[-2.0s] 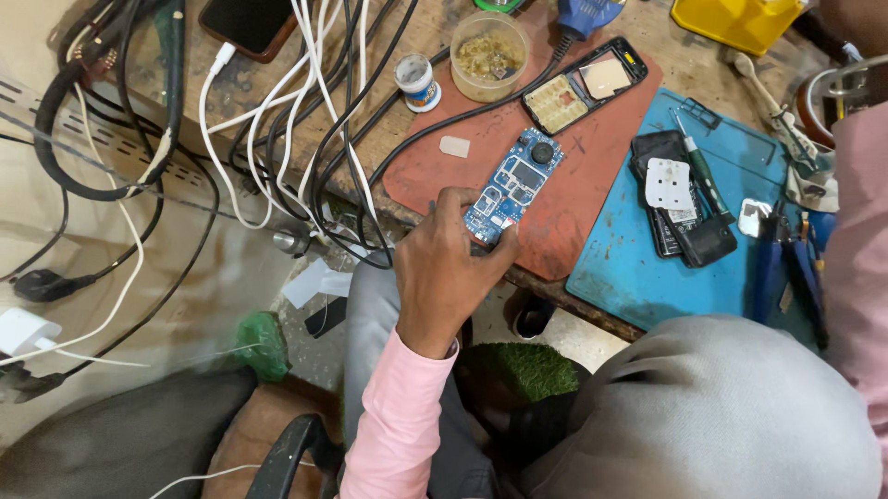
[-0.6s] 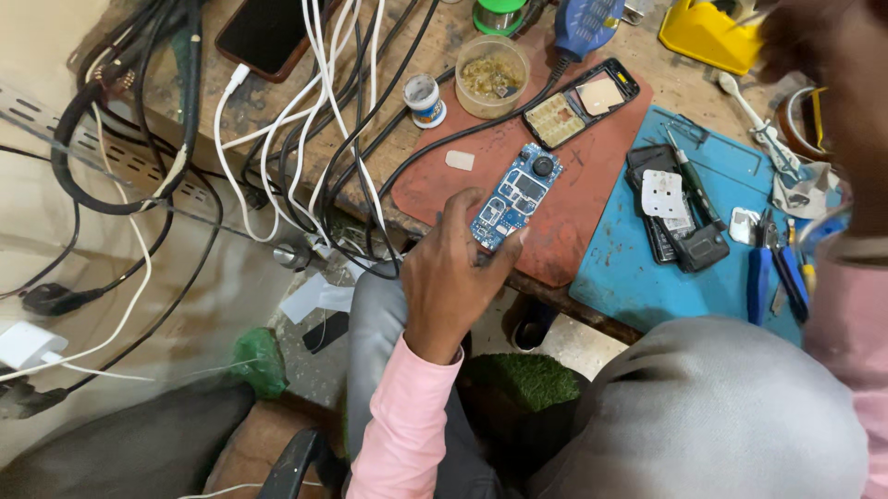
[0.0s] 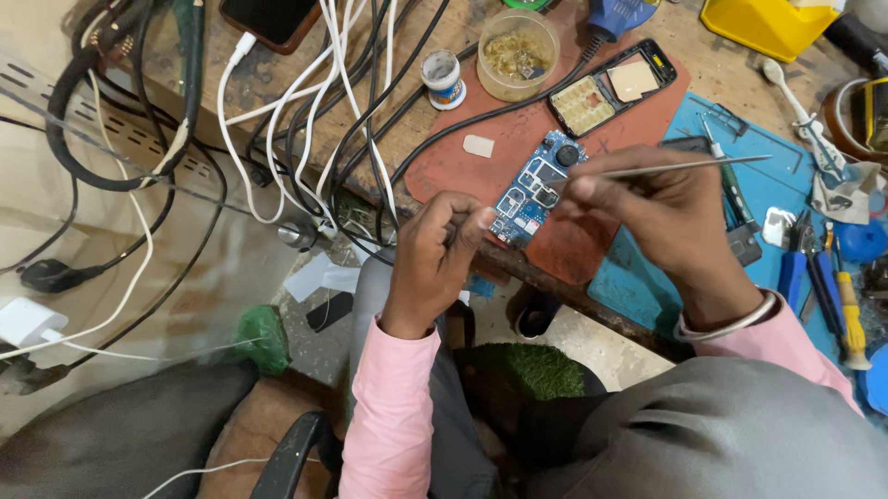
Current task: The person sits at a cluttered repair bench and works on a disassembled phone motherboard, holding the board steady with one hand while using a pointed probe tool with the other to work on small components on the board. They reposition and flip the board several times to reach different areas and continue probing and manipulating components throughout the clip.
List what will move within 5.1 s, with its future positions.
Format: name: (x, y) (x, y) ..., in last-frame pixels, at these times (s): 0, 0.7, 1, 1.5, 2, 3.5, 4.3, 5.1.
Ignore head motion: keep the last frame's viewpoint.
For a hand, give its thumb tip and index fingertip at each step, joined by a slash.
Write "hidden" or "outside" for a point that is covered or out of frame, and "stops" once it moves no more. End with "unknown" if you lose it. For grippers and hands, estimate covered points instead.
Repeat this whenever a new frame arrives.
blue phone motherboard: (537, 189) (511, 172) (509, 169) (507, 167) (509, 167) (509, 167) (484, 173) (484, 187)
long metal tweezers: (666, 166) (636, 190) (610, 207) (604, 209) (606, 204) (606, 210) (596, 201) (572, 200)
left hand: (494, 216)/(485, 212) (513, 217)/(474, 170) (508, 212)/(474, 167) (508, 212)/(475, 165) (508, 211)/(479, 169) (509, 213)/(481, 169) (478, 221)/(445, 170) (484, 242)/(455, 178)
right hand: (576, 190)/(568, 178) (567, 198)/(569, 183) (552, 208)/(547, 194) (544, 208)/(543, 194) (544, 207)/(542, 197) (545, 207)/(543, 196) (530, 200)/(531, 191) (521, 203)/(519, 192)

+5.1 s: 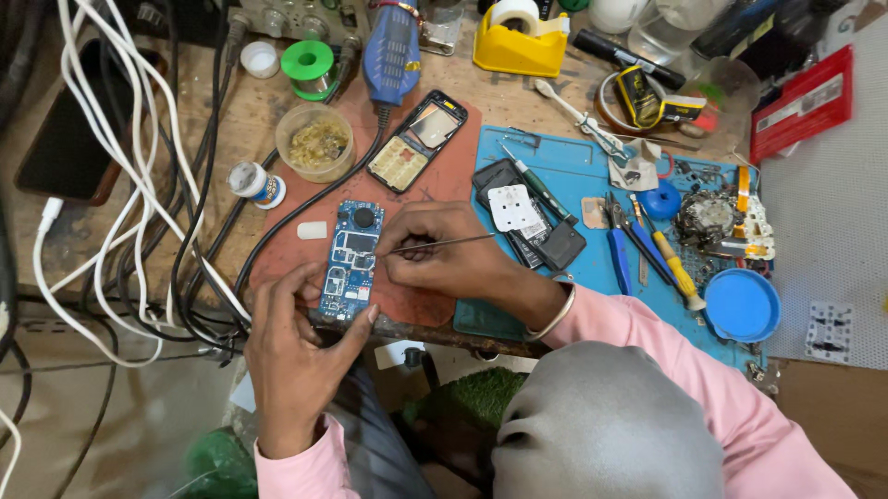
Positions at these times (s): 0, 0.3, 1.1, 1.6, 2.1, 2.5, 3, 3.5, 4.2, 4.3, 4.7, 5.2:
long metal tweezers: (436, 244) (435, 244) (456, 231) (459, 227) (459, 250) (466, 257) (464, 259) (464, 253) (423, 250) (430, 247) (311, 326) (408, 311)
left hand: (370, 310)/(317, 263) (371, 315)/(323, 265) (349, 304)/(311, 270) (377, 318)/(320, 262) (393, 317)/(335, 266) (395, 316)/(341, 269) (394, 316)/(340, 269) (393, 317)/(341, 269) (384, 317)/(324, 260) (372, 314)/(319, 264) (295, 334)/(290, 323) (261, 352)/(282, 349)
right hand: (391, 262)/(384, 253) (390, 260)/(383, 253) (401, 245)/(401, 235) (397, 243)/(396, 234) (409, 273)/(407, 267) (414, 274)/(413, 267) (414, 281)/(409, 273) (412, 276)/(408, 269) (397, 268)/(386, 256) (391, 289)/(386, 277) (380, 325)/(380, 307) (740, 216)/(730, 200)

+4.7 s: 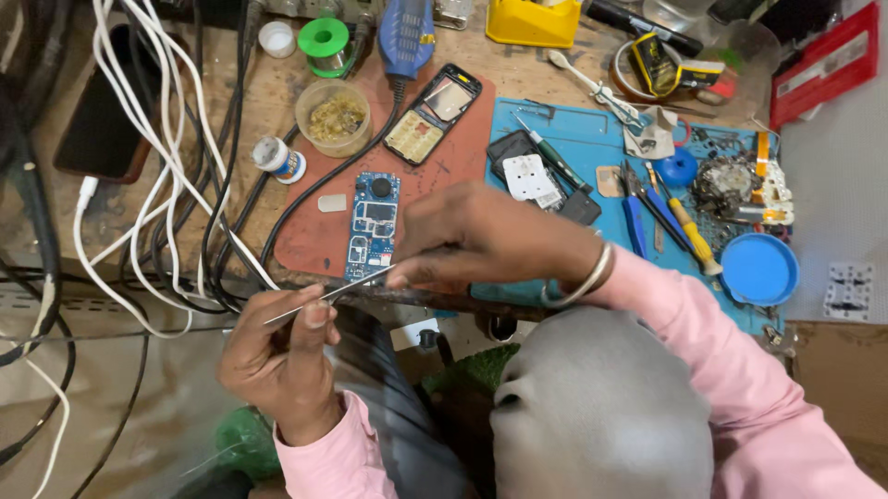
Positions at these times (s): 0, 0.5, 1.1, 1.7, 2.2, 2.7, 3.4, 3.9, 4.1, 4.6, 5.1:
long metal tweezers: (333, 292) (425, 277) (538, 258) (538, 258) (538, 258) (538, 258) hidden hidden hidden hidden hidden
small razor blade piece: (658, 237) (658, 237) (658, 237) (663, 246) (531, 280) (450, 261) (402, 235) (392, 246) (394, 241) (391, 245) (391, 235)
left hand: (318, 301)/(313, 293) (287, 316)/(306, 316) (314, 303)/(318, 298) (358, 290)/(353, 286) (464, 291)/(443, 259) (439, 271)/(442, 260) (426, 263)/(360, 227) (417, 270)/(360, 227) (414, 267)/(359, 229) stops
right hand: (399, 288)/(398, 273) (754, 173)/(744, 158) (667, 253)/(679, 242) (679, 255)/(685, 249) (570, 275)/(565, 271) (511, 257)/(507, 224) (438, 229)/(433, 220) (429, 243)/(421, 229) stops

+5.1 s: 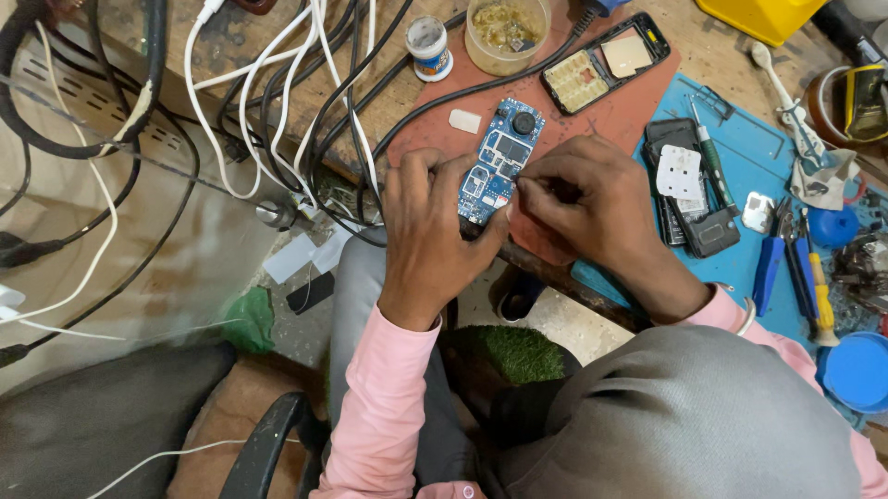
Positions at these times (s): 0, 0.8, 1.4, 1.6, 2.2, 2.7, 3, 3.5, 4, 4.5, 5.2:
small razor blade piece: (516, 177) (550, 150) (551, 155) (549, 155) (513, 180) (511, 180) (512, 181) (513, 184) hidden hidden hidden
left hand: (503, 211)/(472, 159) (505, 211)/(473, 157) (504, 212)/(471, 159) (506, 211)/(472, 159) (504, 210)/(473, 158) (502, 209)/(473, 159) (503, 210)/(473, 158) (505, 208)/(473, 157) (511, 229)/(475, 160) (518, 226)/(474, 159) (524, 232)/(477, 160)
right hand: (527, 196)/(527, 180) (569, 167)/(555, 147) (560, 163)/(552, 144) (560, 166)/(553, 149) (531, 191)/(527, 175) (528, 196)/(524, 178) (528, 193)/(526, 178) (526, 201)/(528, 180) (531, 199)/(531, 181) (530, 204)/(529, 188) (529, 195)/(533, 179)

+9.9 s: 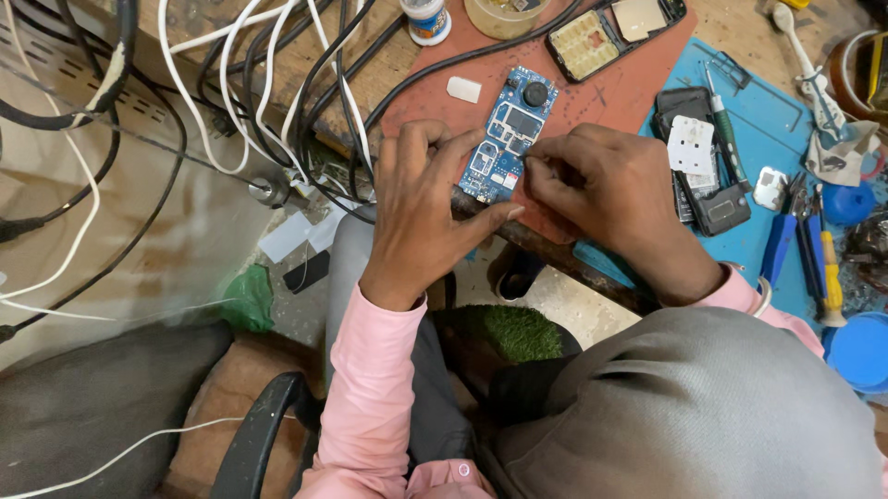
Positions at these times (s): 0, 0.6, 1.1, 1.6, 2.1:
blue phone motherboard: (508, 136) (501, 138) (495, 139) (488, 142) (489, 143)
small razor blade piece: (523, 155) (505, 176) (505, 161) (502, 160) (499, 165)
left hand: (523, 207)/(478, 131) (506, 212)/(471, 133) (498, 215)/(464, 137) (491, 215)/(458, 138) (491, 215)/(458, 137)
right hand: (536, 167)/(540, 154) (525, 180)/(524, 170) (519, 186)/(520, 170) (517, 175)/(514, 169) (513, 186)/(510, 175)

